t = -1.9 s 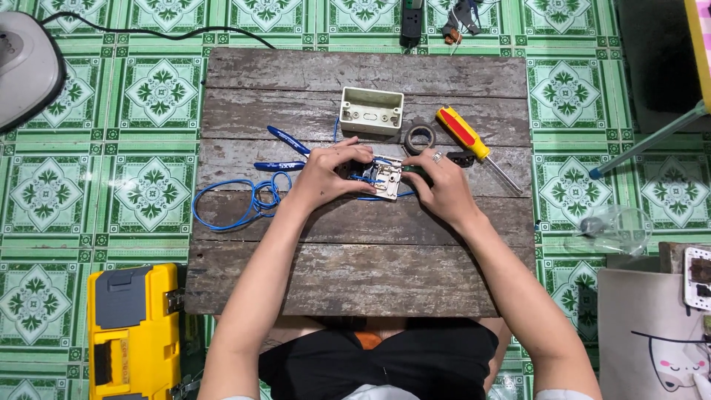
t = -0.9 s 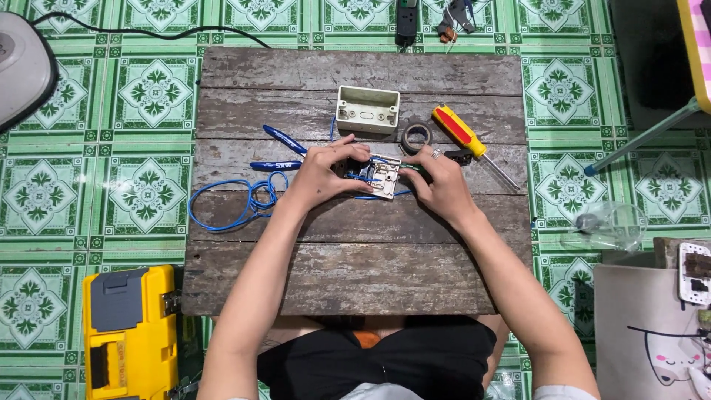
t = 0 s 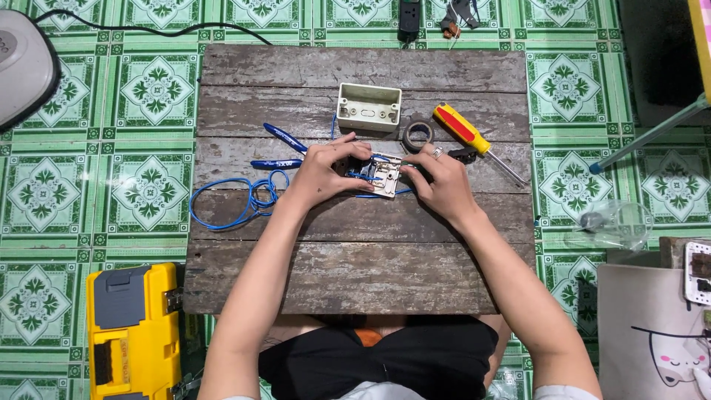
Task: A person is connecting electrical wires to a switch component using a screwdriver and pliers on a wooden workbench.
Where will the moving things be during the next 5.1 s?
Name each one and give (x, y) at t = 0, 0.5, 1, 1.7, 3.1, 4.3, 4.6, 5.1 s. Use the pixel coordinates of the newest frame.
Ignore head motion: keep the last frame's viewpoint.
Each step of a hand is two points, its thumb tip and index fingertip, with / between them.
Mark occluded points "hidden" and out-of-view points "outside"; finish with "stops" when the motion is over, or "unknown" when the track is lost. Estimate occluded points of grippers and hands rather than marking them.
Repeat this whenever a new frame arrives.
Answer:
white switch plate with blue wires: (374, 174) (374, 174) (375, 171) (372, 169) (371, 178) (373, 188) stops
left hand: (374, 185)/(367, 159) (374, 185)/(366, 159) (375, 183)/(370, 156) (373, 180)/(370, 147) (373, 189)/(369, 157) (378, 188)/(376, 168) stops
right hand: (404, 167)/(404, 162) (405, 167)/(405, 162) (408, 166)/(410, 160) (404, 168)/(407, 156) (410, 175)/(406, 171) (411, 179)/(406, 174) (414, 182)/(409, 181) (411, 182)/(407, 181)

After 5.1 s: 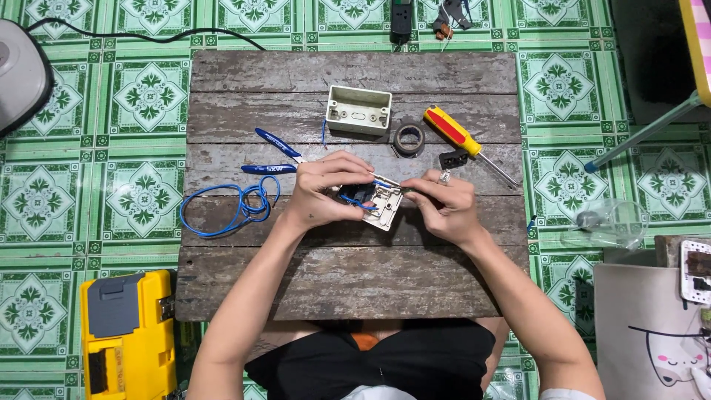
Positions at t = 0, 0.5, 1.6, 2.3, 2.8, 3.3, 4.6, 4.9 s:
white switch plate with blue wires: (369, 200) (368, 184) (371, 180) (370, 179) (368, 179) (369, 179) (385, 171) (388, 171)
small green screwdriver: (407, 190) (457, 151) (433, 174) (454, 180) stops
small black plastic switch cover: (453, 160) (453, 160) (453, 160) (449, 166) (440, 173) (403, 169) (416, 162) (409, 168)
left hand: (374, 197)/(374, 182) (369, 188)/(367, 166) (375, 183)/(369, 158) (364, 168)/(363, 165) (373, 174)/(371, 155) (370, 201)/(370, 156) (382, 187)/(390, 161) (388, 183)/(402, 165)
right hand: (407, 190)/(402, 189) (454, 150)/(454, 144) (466, 169)/(452, 149) (460, 166)/(446, 161) (431, 175)/(426, 164) (410, 181)/(397, 171) (409, 179)/(424, 150) (399, 180)/(418, 155)

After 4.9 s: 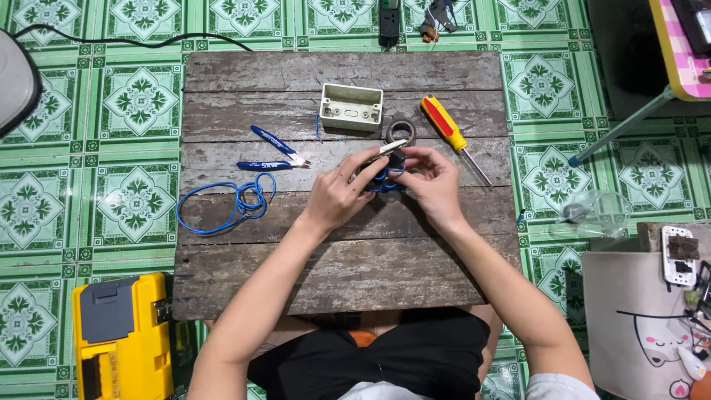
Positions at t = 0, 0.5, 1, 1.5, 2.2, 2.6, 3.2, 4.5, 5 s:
white switch plate with blue wires: (377, 164) (378, 164) (377, 164) (376, 155) (367, 173) (369, 173) (375, 175) (370, 174) (362, 171)
small black plastic switch cover: (397, 161) (397, 163) (395, 162) (385, 153) (381, 169) (379, 170) hidden (379, 172) hidden
left hand: (377, 177)/(390, 157) (376, 182)/(388, 159) (378, 184)/(387, 164) (377, 176)/(376, 148) (370, 197)/(367, 150) (371, 197)/(374, 152) (379, 191)/(379, 150) (378, 187)/(379, 153) (364, 186)/(367, 152)
right hand: (387, 173)/(404, 149) (386, 174)/(404, 155) (386, 174)/(400, 156) (408, 172)/(394, 158) (392, 180)/(384, 170) (387, 183)/(385, 173) (387, 205)/(381, 163) (380, 195)/(389, 161) (377, 188)/(384, 155)

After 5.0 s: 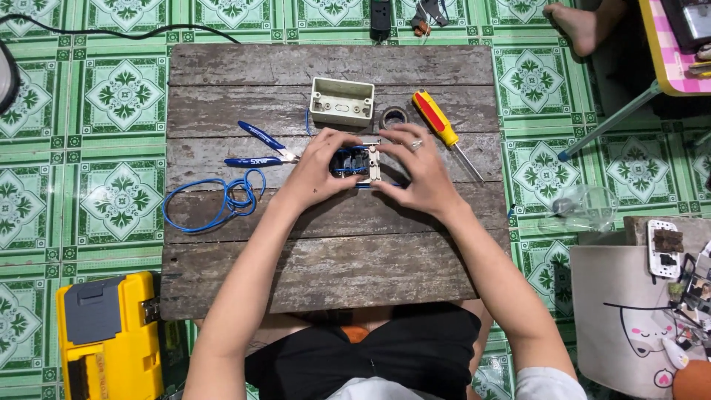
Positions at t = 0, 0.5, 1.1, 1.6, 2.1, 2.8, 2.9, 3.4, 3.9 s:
yellow and red screwdriver: (440, 126) (440, 126) (440, 126) (440, 126) (453, 108) (475, 122) (475, 122) (479, 122) (462, 133)
small green screwdriver: (429, 159) (414, 154) (418, 162) stops
left hand: (356, 179)/(359, 144) (356, 180)/(357, 151) (360, 178)/(360, 155) (363, 178)/(362, 147) (364, 178)/(361, 153) (362, 180)/(359, 134) (364, 180)/(359, 133) (370, 174)/(362, 138) (375, 166)/(376, 165)
right hand: (369, 181)/(375, 147) (426, 149)/(424, 145) (418, 169)/(418, 157) (421, 154)/(423, 145) (455, 126)/(461, 109) (447, 129)/(481, 106) (446, 129)/(482, 105) (451, 129)/(486, 105) (438, 144)/(466, 115)

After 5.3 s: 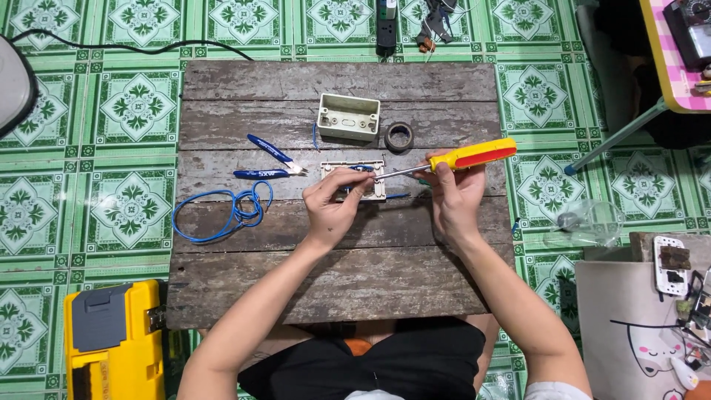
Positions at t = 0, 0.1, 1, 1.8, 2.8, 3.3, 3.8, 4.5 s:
yellow and red screwdriver: (461, 159) (460, 161) (445, 168) (407, 159) (393, 166) (393, 174) (391, 165) (389, 164)
left hand: (374, 176)/(371, 176) (373, 176)/(371, 177) (368, 195)/(371, 149) (365, 198)/(371, 155) (367, 197)/(371, 156) (369, 195)/(370, 167) stops
right hand: (442, 164)/(459, 151) (441, 165)/(458, 153) (415, 173)/(462, 130) (384, 181)/(383, 154) (375, 183)/(374, 183) (374, 182)/(377, 189) (378, 181)/(379, 181) (369, 185)/(371, 180)

